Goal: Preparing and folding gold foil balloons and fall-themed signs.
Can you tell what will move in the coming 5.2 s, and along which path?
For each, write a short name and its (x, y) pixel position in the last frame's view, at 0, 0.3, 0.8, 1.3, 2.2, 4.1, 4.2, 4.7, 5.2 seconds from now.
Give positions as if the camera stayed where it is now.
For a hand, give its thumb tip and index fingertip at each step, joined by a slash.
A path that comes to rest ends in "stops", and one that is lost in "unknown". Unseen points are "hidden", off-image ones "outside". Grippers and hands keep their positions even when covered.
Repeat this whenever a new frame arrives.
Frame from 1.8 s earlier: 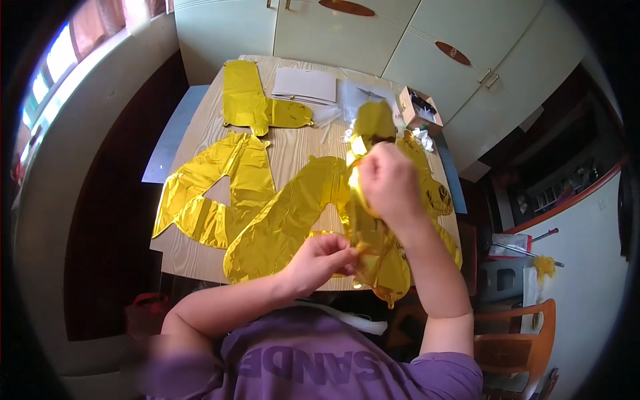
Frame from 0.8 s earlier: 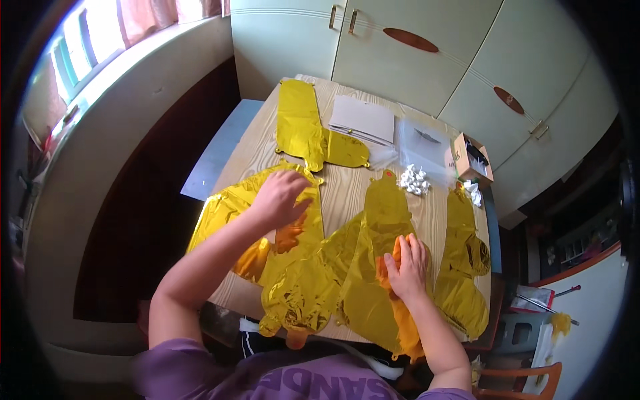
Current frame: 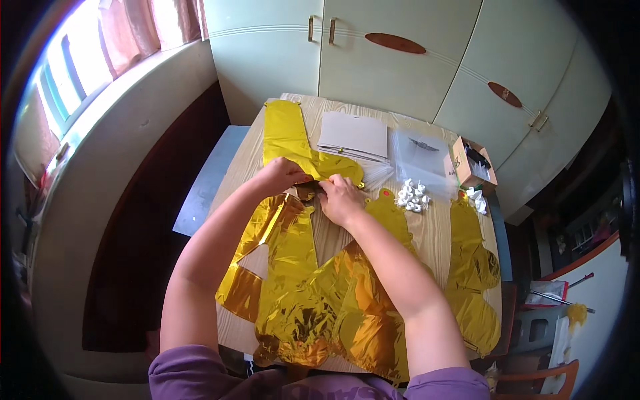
gold foil letter F balloon: (385, 275) (385, 275) (385, 275) (385, 275) (385, 275) (385, 275) (385, 275) (385, 275) (412, 320)
gold foil letter L balloon: (298, 150) (296, 153) (296, 153) (295, 148) (204, 107) (371, 325) (373, 323) (376, 334) (380, 337)
left hand: (306, 179)/(301, 178) (301, 195)/(307, 191) (305, 189)/(299, 184) (304, 181)/(306, 163) (172, 117)/(171, 116) (329, 313)/(343, 286) (328, 310)/(344, 282) (343, 321)/(357, 292) (340, 328)/(356, 301)
right hand: (320, 198)/(321, 188) (323, 197)/(332, 185) (323, 198)/(326, 187) (307, 200)/(313, 191) (305, 193)/(321, 174) (392, 363)/(386, 354) (395, 360)/(390, 350) (382, 390)/(385, 372) (411, 381)/(399, 381)

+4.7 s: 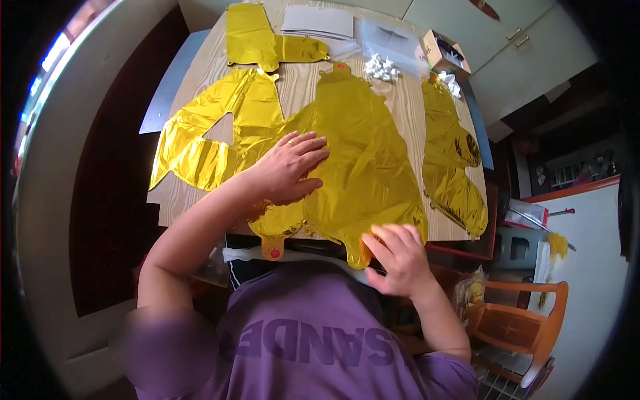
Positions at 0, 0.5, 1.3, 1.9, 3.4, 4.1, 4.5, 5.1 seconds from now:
left hand: (316, 184)/(326, 150) (313, 192)/(326, 158) (314, 189)/(326, 155) (336, 197)/(353, 174) (343, 209)/(357, 175) (343, 209)/(358, 174) (345, 210)/(359, 175) (334, 204)/(357, 174)
right hand: (370, 264)/(370, 237) (400, 257)/(387, 258) (398, 246)/(389, 248) (405, 238)/(403, 235) (406, 253)/(398, 253) (384, 220)/(404, 189) (413, 223)/(412, 218) (322, 247)/(324, 220)

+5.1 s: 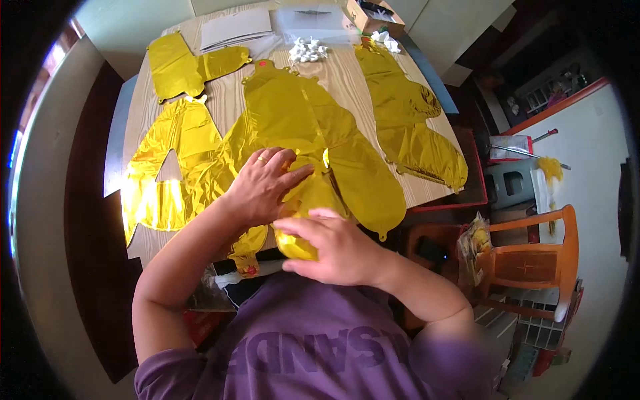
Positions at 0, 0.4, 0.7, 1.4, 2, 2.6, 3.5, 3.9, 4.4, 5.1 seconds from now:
gold foil letter L balloon: (300, 160) (299, 159) (299, 156) (297, 164) (307, 168) (306, 172) (310, 169) (314, 172) stops
left hand: (297, 204)/(310, 165) (299, 204)/(310, 166) (292, 201)/(311, 166) (280, 195)/(293, 160) (286, 200)/(300, 165) (289, 196)/(297, 164) (287, 195)/(298, 162) (304, 206)/(294, 158) (307, 198)/(302, 154) (300, 192)/(295, 151)
right hand: (289, 253)/(281, 227) (347, 205)/(343, 184) (330, 218)/(325, 189) (348, 235)/(350, 201) (377, 223)/(369, 227) (371, 223)/(364, 231) (334, 252)/(357, 220) (370, 220)/(359, 221) (370, 220)/(363, 215) (371, 216)/(362, 216)

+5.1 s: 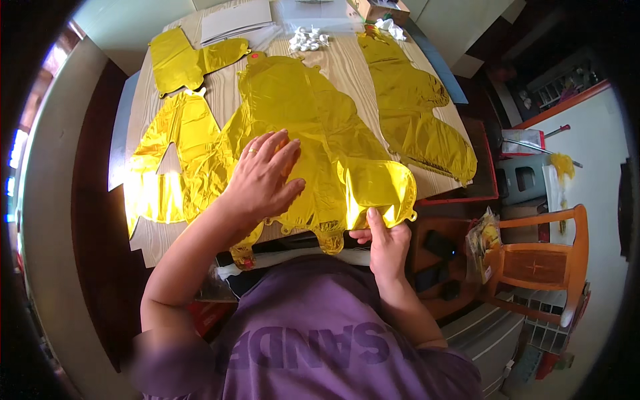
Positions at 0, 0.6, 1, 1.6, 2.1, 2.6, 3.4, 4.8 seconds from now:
gold foil letter F balloon: (338, 118) (328, 113) (325, 110) (321, 109) (325, 109) (324, 110) (327, 114) (329, 112)
gold foil letter L balloon: (315, 160) (300, 161) (296, 159) (298, 163) (302, 163) (302, 164) (307, 163) (308, 165)
left hand: (300, 183)/(295, 141) (294, 230)/(302, 205) (269, 226)/(279, 207) (265, 207)/(272, 173) (275, 216)/(283, 180) (283, 218)/(288, 195) (285, 223)/(293, 193) (266, 212)/(276, 191)
right hand: (373, 209)/(365, 208) (374, 203)/(365, 204) (358, 210)/(352, 210) (372, 208)/(361, 204) (372, 209)/(368, 204) (370, 210)/(363, 204) (367, 211)/(362, 216) (363, 217)/(358, 212)

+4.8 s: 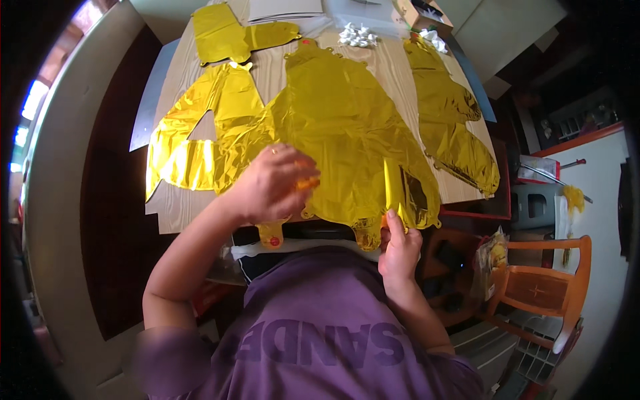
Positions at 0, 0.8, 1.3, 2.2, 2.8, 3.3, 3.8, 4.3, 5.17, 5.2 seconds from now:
gold foil letter L balloon: (345, 155) (347, 152) (345, 151) (353, 148) (338, 138) (330, 135) stops
left hand: (303, 193)/(315, 174) (314, 176)/(327, 148) (314, 172)/(324, 143) (345, 174)/(357, 153) (346, 179)/(363, 162) (340, 190)/(360, 160) (340, 188)/(362, 157) (341, 187)/(363, 154) (349, 178)/(366, 164) (352, 185)/(370, 174)
right hand: (391, 213)/(386, 208) (396, 210)/(389, 208) (390, 210)/(381, 213) (398, 206)/(395, 202) (371, 210)/(375, 200) (359, 230)/(358, 212) (369, 202)/(367, 174) (375, 205)/(369, 177) (379, 213)/(368, 185) (379, 213)/(369, 184)

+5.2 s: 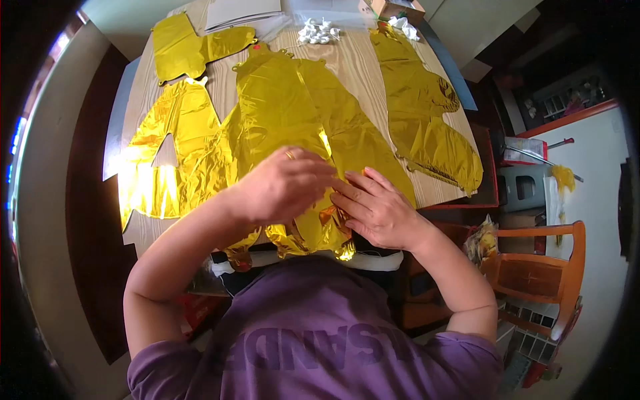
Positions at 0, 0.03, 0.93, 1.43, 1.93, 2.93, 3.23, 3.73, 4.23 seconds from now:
gold foil letter F balloon: (336, 112) (335, 112) (343, 114) (342, 113) (341, 111) (330, 111) (322, 108) (303, 114) (300, 118)
left hand: (312, 193)/(329, 176) (316, 200)/(334, 187) (317, 186)/(337, 171) (317, 188)/(336, 171) (318, 187)/(334, 170) (296, 157)/(300, 132) (296, 158)/(299, 132) (296, 158)/(301, 132) (280, 147)/(282, 120)
right hand: (349, 224)/(335, 196) (349, 224)/(335, 196) (353, 237)/(350, 230) (356, 232)/(348, 222) (351, 230)/(341, 218) (350, 108)/(363, 98) (336, 104)/(344, 100) (323, 127)/(316, 102) (323, 129)/(314, 100)

